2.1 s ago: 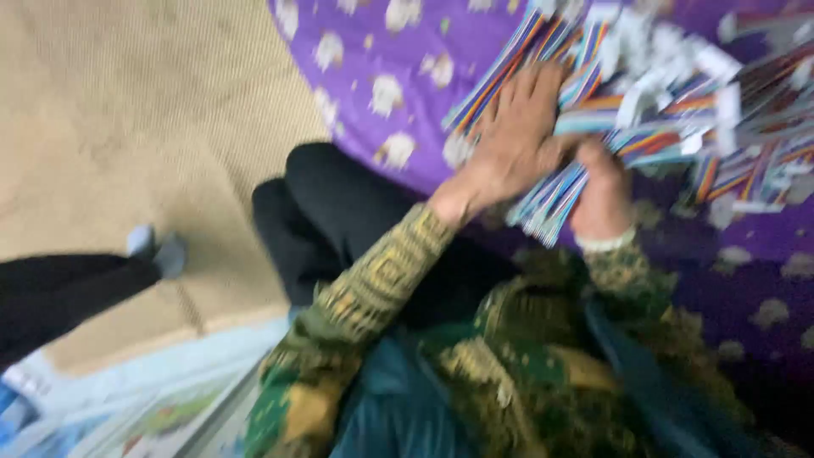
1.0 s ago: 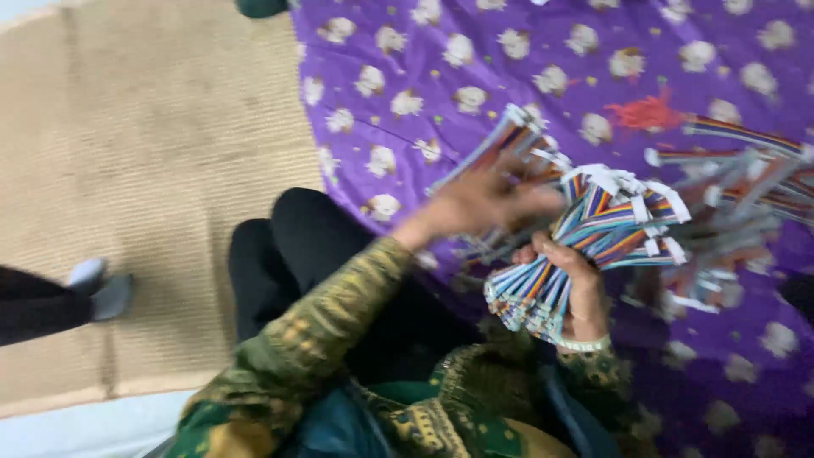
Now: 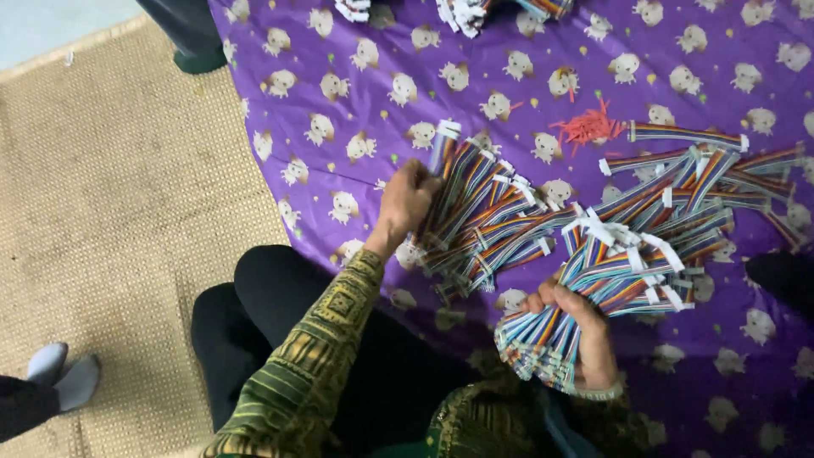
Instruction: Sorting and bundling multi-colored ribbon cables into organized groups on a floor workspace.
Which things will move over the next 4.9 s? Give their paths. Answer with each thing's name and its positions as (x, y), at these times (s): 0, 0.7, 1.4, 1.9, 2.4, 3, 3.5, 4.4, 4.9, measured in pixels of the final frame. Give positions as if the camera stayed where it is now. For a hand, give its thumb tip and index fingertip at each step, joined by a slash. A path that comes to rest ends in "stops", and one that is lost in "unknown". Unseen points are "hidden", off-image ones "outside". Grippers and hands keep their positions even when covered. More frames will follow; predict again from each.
large bundle of rainbow ribbon cables: (588, 295) (562, 306) (560, 309) (556, 309) (512, 263) (521, 221) (603, 246) (609, 256) (628, 275)
few rainbow ribbon cables: (439, 159) (426, 192) (423, 200) (419, 206) (452, 203) hidden hidden hidden hidden
few rainbow ribbon cables: hidden hidden hidden hidden hidden hidden hidden (240, 360) (268, 196)
left hand: (443, 187)/(431, 187) (416, 196)/(422, 209) (414, 218)/(410, 216) (420, 221)/(424, 223) (452, 217)/(454, 227) (450, 195)/(458, 195) (460, 226)/(448, 208) outside (288, 231)/(354, 182)
right hand: (562, 301)/(552, 302) (539, 303)/(525, 308) (535, 304)/(522, 311) (537, 306)/(521, 317) (488, 267)/(472, 259) (478, 224)/(467, 230) (564, 228)/(555, 233) (567, 254)/(550, 264) (565, 284)/(542, 295)

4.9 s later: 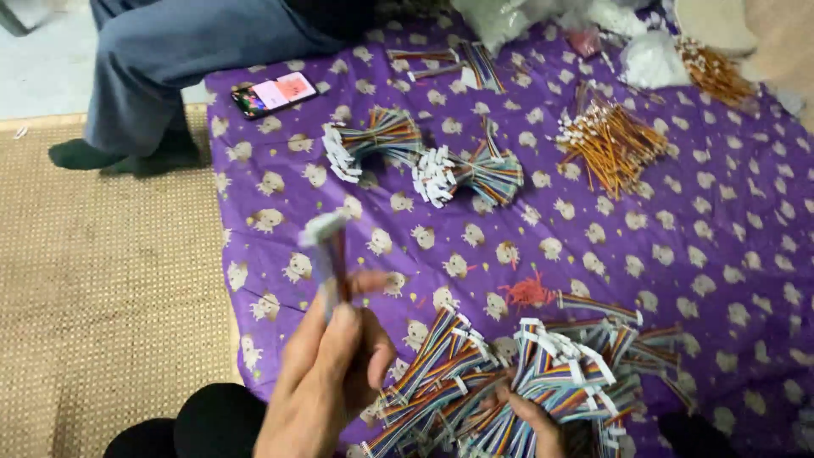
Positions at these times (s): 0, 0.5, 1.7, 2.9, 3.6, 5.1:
large bundle of rainbow ribbon cables: (557, 382) (558, 407) (493, 380) (584, 411) (565, 419) (563, 447)
few rainbow ribbon cables: (331, 280) (431, 338) (416, 315) hidden hidden hidden
left hand: (349, 308)/(391, 277) (436, 340)/(422, 328) (426, 314)/(434, 317) (459, 340)/(448, 312) (450, 339)/(450, 344) (445, 344)/(443, 345)
right hand: (508, 390)/(487, 401) (518, 410)/(512, 417) (470, 392)/(459, 362) (551, 413)/(547, 377) (536, 410)/(526, 388) (540, 440)/(523, 438)

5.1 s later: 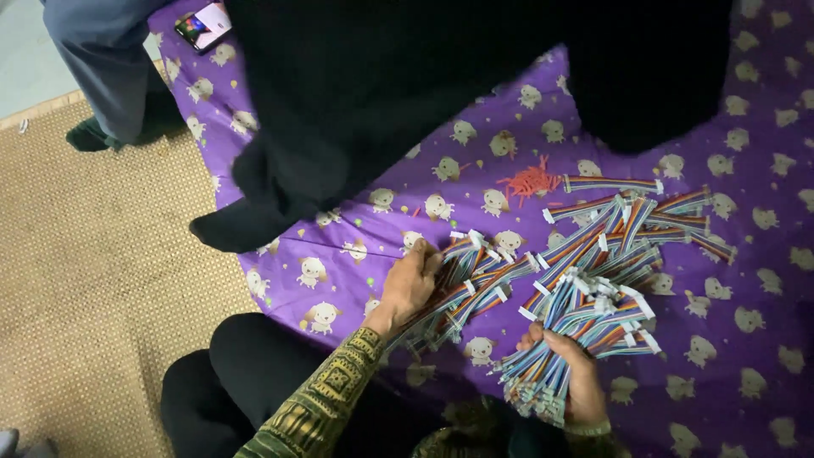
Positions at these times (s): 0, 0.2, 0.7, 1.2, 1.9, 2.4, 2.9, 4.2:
large bundle of rainbow ribbon cables: (572, 341) (572, 339) (571, 330) (600, 329) (577, 305) (526, 290) (540, 309) (572, 321)
small bunch of rainbow ribbon cables: (448, 258) (431, 283) (431, 267) (454, 259) (466, 250) (478, 259) hidden hidden
left hand: (437, 258)/(437, 260) (446, 307)/(422, 286) (426, 280)/(430, 277) (461, 254)/(466, 248) (478, 252)/(477, 250) (492, 251)/(498, 245) (514, 284)/(499, 259) (424, 276)/(411, 276)
right hand: (548, 337)/(531, 337) (546, 336)/(526, 333) (546, 334)/(531, 327) (578, 322)/(560, 318) (552, 307)/(534, 297) (498, 309)/(492, 300) (513, 322)/(497, 298) (546, 325)/(527, 319)

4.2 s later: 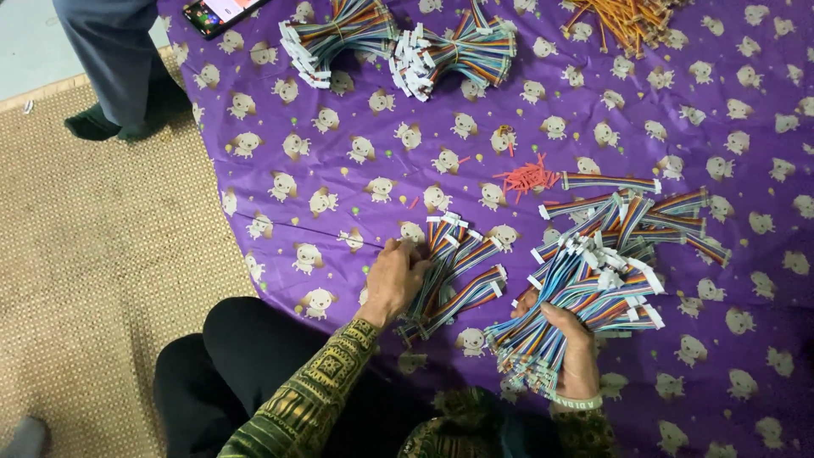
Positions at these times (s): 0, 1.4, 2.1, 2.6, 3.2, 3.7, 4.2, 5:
large bundle of rainbow ribbon cables: (570, 308) (506, 287) (536, 320) (547, 319) (562, 318) (442, 255) (402, 246) (419, 262)
thin rubber band: hidden hidden hidden hidden (435, 188) (355, 228) (350, 257) (362, 264)
left hand: (427, 265)/(414, 265) (475, 262)/(483, 262) (482, 183)/(486, 183) (496, 158)/(489, 147) (428, 192)/(432, 188) (353, 232)/(351, 230) (348, 256)/(347, 253) (351, 253)/(352, 254)
right hand: (544, 311)/(526, 305) (484, 301)/(471, 278) (519, 337)/(517, 336) unknown

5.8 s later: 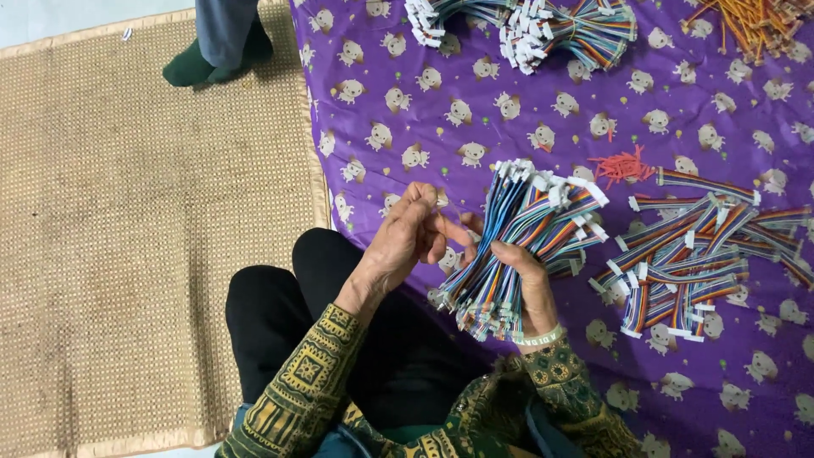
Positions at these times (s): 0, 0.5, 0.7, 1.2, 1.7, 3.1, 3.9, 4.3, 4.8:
large bundle of rainbow ribbon cables: (511, 248) (512, 254) (530, 255) (487, 243) (412, 238) (409, 239) stops
thin rubber band: (452, 219) (465, 229) (459, 237) (451, 248) hidden hidden hidden hidden hidden
left hand: (429, 196)/(430, 198) (452, 221)/(452, 220) (432, 210)/(428, 236) (429, 229)/(440, 242) (431, 250)/(456, 251) (417, 233)/(417, 224) (413, 234)/(430, 226) (414, 228)/(420, 231) (411, 226)/(420, 225)
right hand: (491, 236)/(470, 209) (498, 254)/(472, 241) (531, 254)/(497, 239) (459, 256)/(467, 234) (431, 254)/(432, 227) (424, 233)/(424, 188) (436, 226)/(429, 180) (439, 224)/(431, 178) (428, 237)/(426, 224)

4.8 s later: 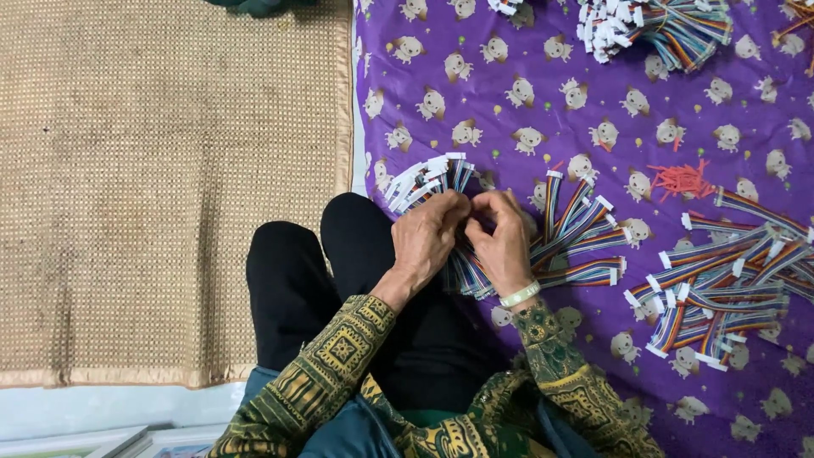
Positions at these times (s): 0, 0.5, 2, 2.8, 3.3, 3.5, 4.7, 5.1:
large bundle of rainbow ribbon cables: (448, 223) (447, 223) (460, 216) (456, 223) (458, 224) (458, 223) (465, 222) (461, 235)
left hand: (456, 210)/(466, 209) (455, 208)/(463, 209) (442, 189)/(441, 172) (465, 198)/(471, 210) (463, 205)/(469, 213) (464, 207)/(470, 215) (411, 179)/(409, 200) (461, 194)/(432, 156)
right hand: (468, 222)/(468, 207) (466, 218)/(468, 217) (484, 210)/(479, 199) (497, 204)/(487, 183) (479, 205)/(473, 188) (481, 207)/(471, 193) (491, 226)/(495, 201) (463, 227)/(477, 209)

